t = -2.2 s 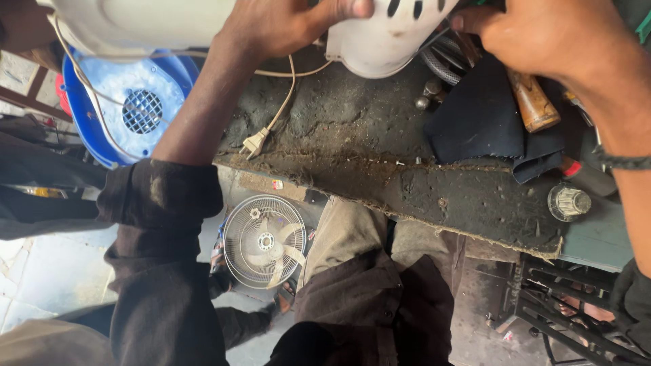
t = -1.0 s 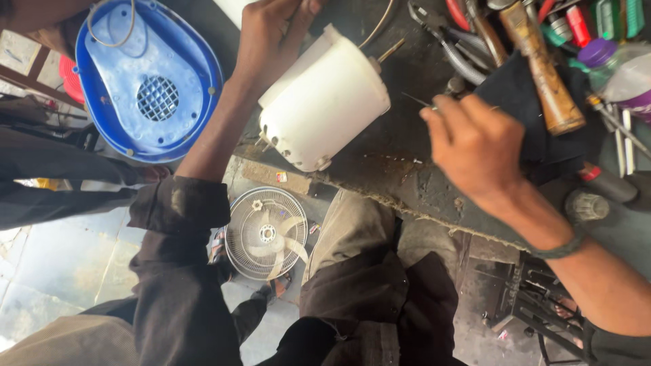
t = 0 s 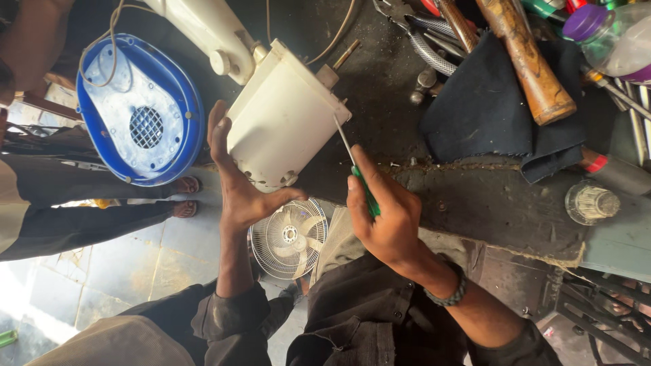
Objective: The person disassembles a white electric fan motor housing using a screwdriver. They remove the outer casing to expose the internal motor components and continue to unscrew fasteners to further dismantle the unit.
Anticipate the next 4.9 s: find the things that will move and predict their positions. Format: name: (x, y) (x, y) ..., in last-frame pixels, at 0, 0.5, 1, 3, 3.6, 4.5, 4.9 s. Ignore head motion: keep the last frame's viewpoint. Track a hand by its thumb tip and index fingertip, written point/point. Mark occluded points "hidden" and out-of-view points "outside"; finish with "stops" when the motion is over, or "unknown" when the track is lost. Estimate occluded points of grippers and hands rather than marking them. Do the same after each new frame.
white vented motor cover: (283, 120) (304, 108) (312, 102) (344, 55) (316, 85) (311, 96) (316, 94)
fan motor on white stand: (254, 67) (256, 75) (259, 70) (209, 43) (250, 56) (254, 58) (257, 59)
green-handled screwdriver: (359, 178) (354, 126) (401, 75) (391, 131) (435, 109) (434, 127) (434, 127)
left hand: (304, 197)/(223, 123) (322, 169)/(266, 115) (327, 164)/(275, 100) (339, 95)/(308, 17) (336, 132)/(284, 56) (323, 159)/(293, 83) (340, 150)/(308, 72)
right hand: (353, 180)/(359, 148) (343, 135)/(356, 97) (410, 79)/(408, 69) (383, 142)/(396, 135) (435, 131)/(439, 102) (346, 128)/(348, 128) (360, 124)/(363, 127)

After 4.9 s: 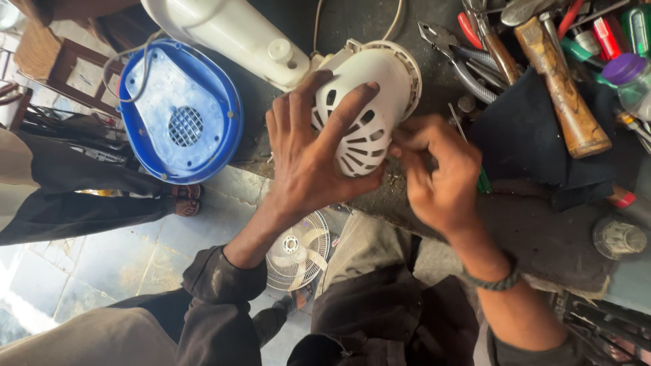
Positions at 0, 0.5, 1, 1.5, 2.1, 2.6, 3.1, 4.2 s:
white vented motor cover: (362, 107) (354, 114) (320, 155) (237, 203) (157, 243) (285, 234) (299, 230) hidden
fan motor on white stand: (315, 67) (314, 72) (356, 75) (343, 104) (342, 108) (338, 115) (342, 114) (341, 123)
left hand: (380, 163)/(372, 86) (369, 173)/(338, 104) (339, 220)/(279, 175) (241, 279)/(123, 248) (162, 273)/(126, 293) (298, 229)/(266, 233) (291, 221)/(252, 225) (312, 119)/(301, 94)
right hand: (405, 140)/(408, 143) (410, 142)/(430, 98) (411, 103)/(410, 124) (408, 105)/(405, 122) (404, 109)/(403, 122) (401, 119)/(397, 127) (400, 119)/(399, 126) (394, 139)/(395, 129)

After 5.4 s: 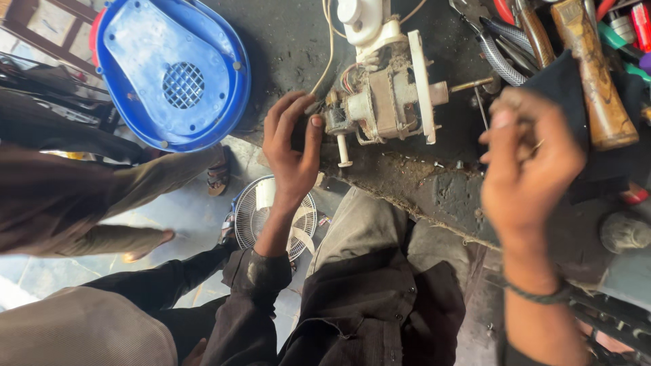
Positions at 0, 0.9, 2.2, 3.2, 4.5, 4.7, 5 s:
fan motor on white stand: (384, 97) (387, 93) (392, 89) (356, 80) (384, 102) stops
green-handled screwdriver: (482, 114) (482, 114) (477, 147) (531, 137) (466, 158) (465, 154) (466, 148)
left hand: (316, 117)/(309, 97) (320, 119)/(318, 103) (427, 89)/(419, 40) (319, 70)/(317, 24) (393, 108)/(407, 97) stops
right hand: (499, 109)/(501, 97) (467, 72)/(465, 89) (461, 155)/(490, 133) (527, 142)/(544, 131) (471, 147)/(462, 159) (472, 141)/(457, 151) (477, 132)/(462, 144)

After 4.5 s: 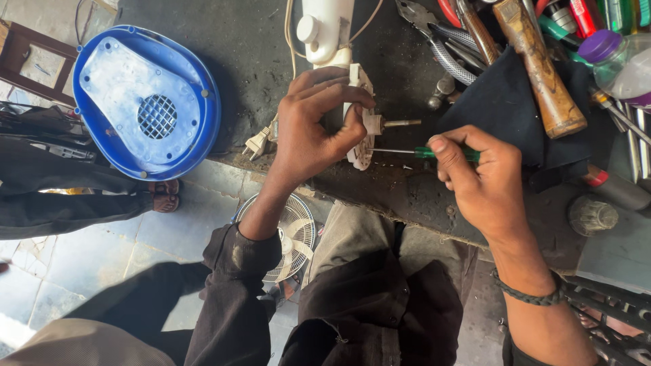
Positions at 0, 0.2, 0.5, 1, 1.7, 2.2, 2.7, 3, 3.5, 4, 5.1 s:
green-handled screwdriver: (427, 153) (425, 149) (425, 143) (424, 147) (426, 142) (426, 150) (425, 151) (428, 148) (430, 141) (429, 144) (426, 125)
left hand: (354, 114)/(365, 102) (351, 112)/(363, 102) (352, 109)/(362, 102) (351, 108)/(361, 98) (350, 109)/(360, 98) (354, 112)/(367, 101) (351, 113)/(361, 102) (352, 111)/(362, 100) (351, 110)/(363, 100) (350, 110)/(361, 100) (361, 98)/(368, 114)
right hand: (434, 141)/(430, 153) (434, 136)/(424, 146) (437, 126)/(427, 139) (433, 153)/(426, 139) (434, 147)/(434, 120) (438, 136)/(420, 138) (435, 143)/(422, 137) (439, 133)/(422, 140) (443, 149)/(438, 122) (436, 147)/(433, 135) (439, 104)/(422, 124)

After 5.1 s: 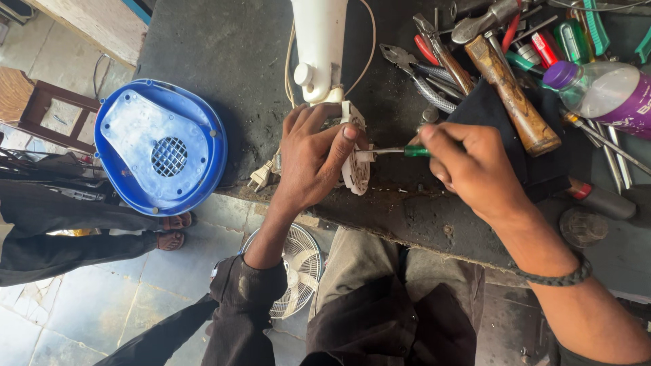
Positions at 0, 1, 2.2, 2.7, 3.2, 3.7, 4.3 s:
green-handled screwdriver: (414, 150) (411, 146) (412, 160) (413, 137) (411, 141) (429, 164) (414, 137)
left hand: (352, 130)/(361, 143) (347, 127)/(361, 131) (351, 127)/(366, 130) (348, 126)/(362, 130) (346, 127)/(362, 133) (342, 129)/(362, 134) (346, 131)/(364, 138)
right hand: (423, 132)/(411, 150) (410, 150)/(410, 140) (416, 127)/(408, 132) (420, 146)/(421, 122) (423, 144)/(420, 131) (446, 112)/(434, 132) (427, 131)/(425, 127)

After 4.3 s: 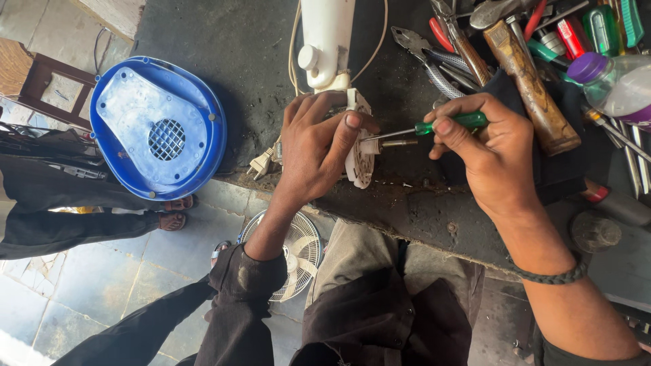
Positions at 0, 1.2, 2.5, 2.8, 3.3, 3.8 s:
green-handled screwdriver: (426, 128) (421, 139) (438, 116) (427, 123) (424, 121) (424, 127)
left hand: (354, 119)/(372, 127) (351, 108)/(366, 117) (350, 109)/(367, 101) stops
right hand: (440, 122)/(439, 118) (433, 129)/(422, 125) (445, 117)/(441, 113) (430, 120)/(425, 118) (427, 119)/(422, 116) (431, 115)/(422, 126)

